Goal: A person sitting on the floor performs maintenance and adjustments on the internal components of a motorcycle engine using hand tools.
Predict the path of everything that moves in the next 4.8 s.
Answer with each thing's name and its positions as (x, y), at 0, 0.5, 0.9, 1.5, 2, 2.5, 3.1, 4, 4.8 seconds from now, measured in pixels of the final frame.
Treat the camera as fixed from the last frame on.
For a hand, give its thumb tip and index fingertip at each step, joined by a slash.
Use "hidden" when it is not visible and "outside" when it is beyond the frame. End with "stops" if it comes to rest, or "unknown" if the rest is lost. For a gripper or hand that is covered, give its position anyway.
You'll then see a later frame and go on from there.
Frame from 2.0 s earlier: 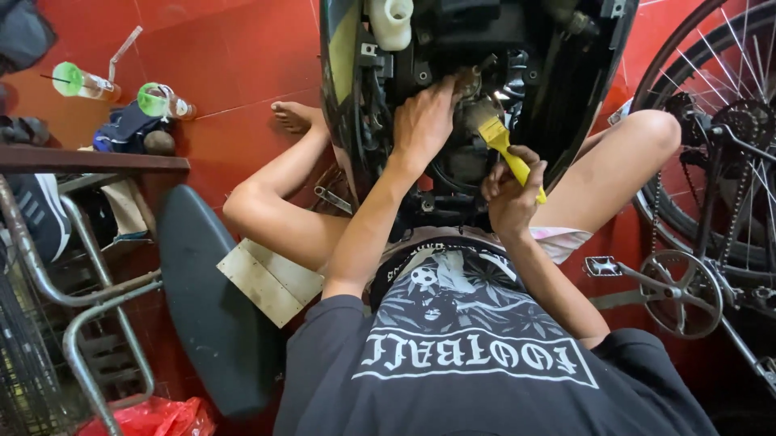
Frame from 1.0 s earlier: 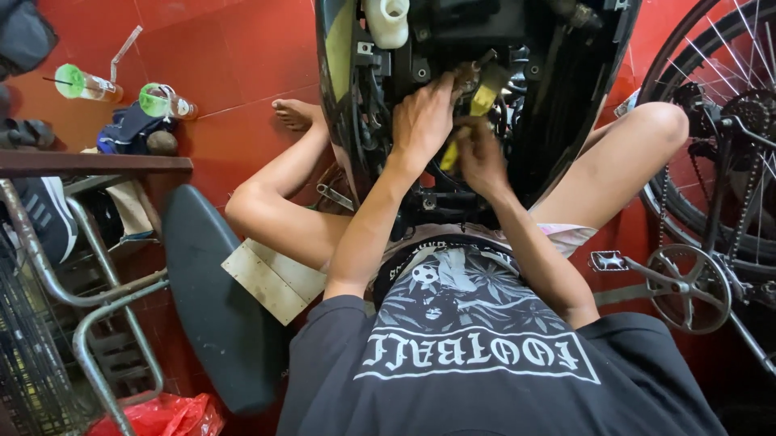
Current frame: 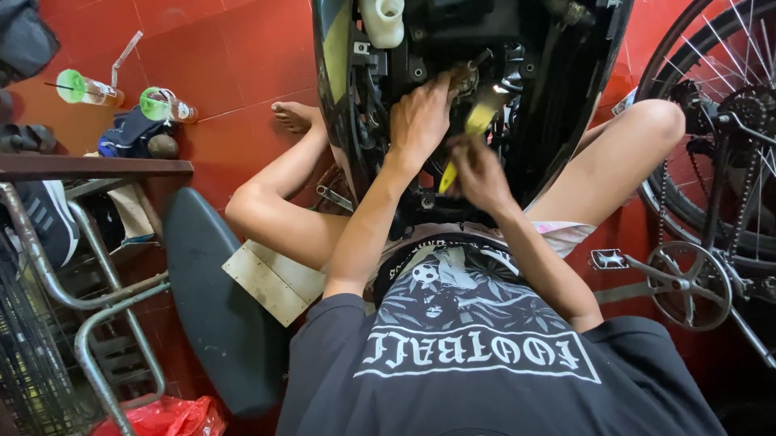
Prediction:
yellow-handled paintbrush: (470, 133) (467, 133) (456, 145) (466, 138) (465, 127) (484, 117) (484, 122) (475, 137) (479, 146)
right hand: (453, 149)/(447, 147) (452, 150)/(440, 150) (443, 161)/(431, 164) (454, 155)/(438, 150) (442, 144)/(440, 149) (460, 139)/(457, 139) (460, 141)/(459, 147) (456, 155)/(451, 162) (459, 157)/(483, 144)

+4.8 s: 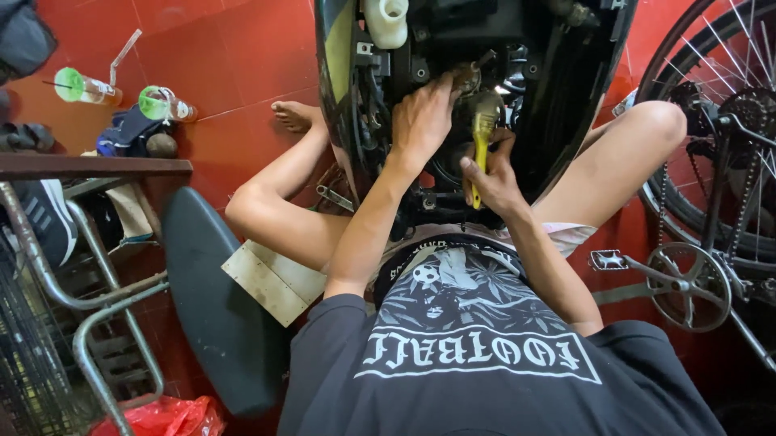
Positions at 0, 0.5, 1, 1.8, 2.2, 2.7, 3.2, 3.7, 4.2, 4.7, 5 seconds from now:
yellow-handled paintbrush: (481, 149) (477, 144) (477, 120) (475, 139) (470, 129) (465, 125) (463, 138) (452, 154) (446, 159) (449, 158) (460, 122)
right hand: (462, 160)/(485, 147) (466, 153)/(468, 152) (475, 119)/(466, 131) (461, 143)/(461, 162) (466, 125)/(456, 149) (455, 130)/(445, 153) (460, 129)/(447, 161) (449, 141)/(437, 167) (442, 151)/(434, 172) (445, 152)/(439, 177) (457, 114)/(437, 125)

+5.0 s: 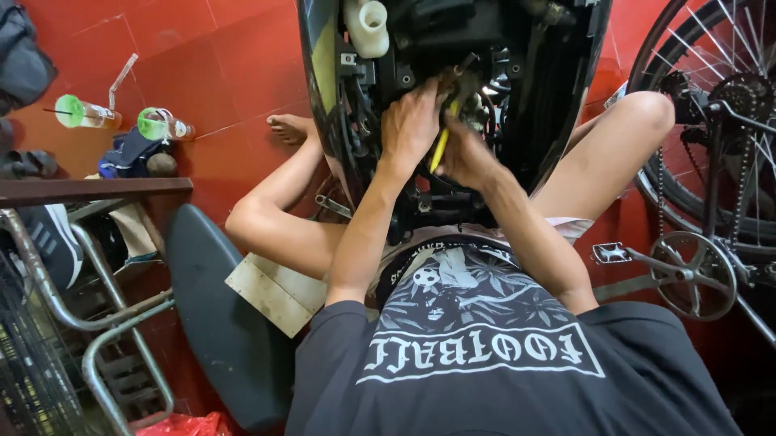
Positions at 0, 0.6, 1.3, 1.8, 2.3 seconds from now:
yellow-handled paintbrush: (450, 122) (440, 158) (484, 150) (474, 161) (481, 145)
right hand: (446, 115)/(428, 128) (439, 148)/(424, 167) (482, 140)/(479, 164) (471, 146)/(468, 173) (474, 133)/(466, 159)

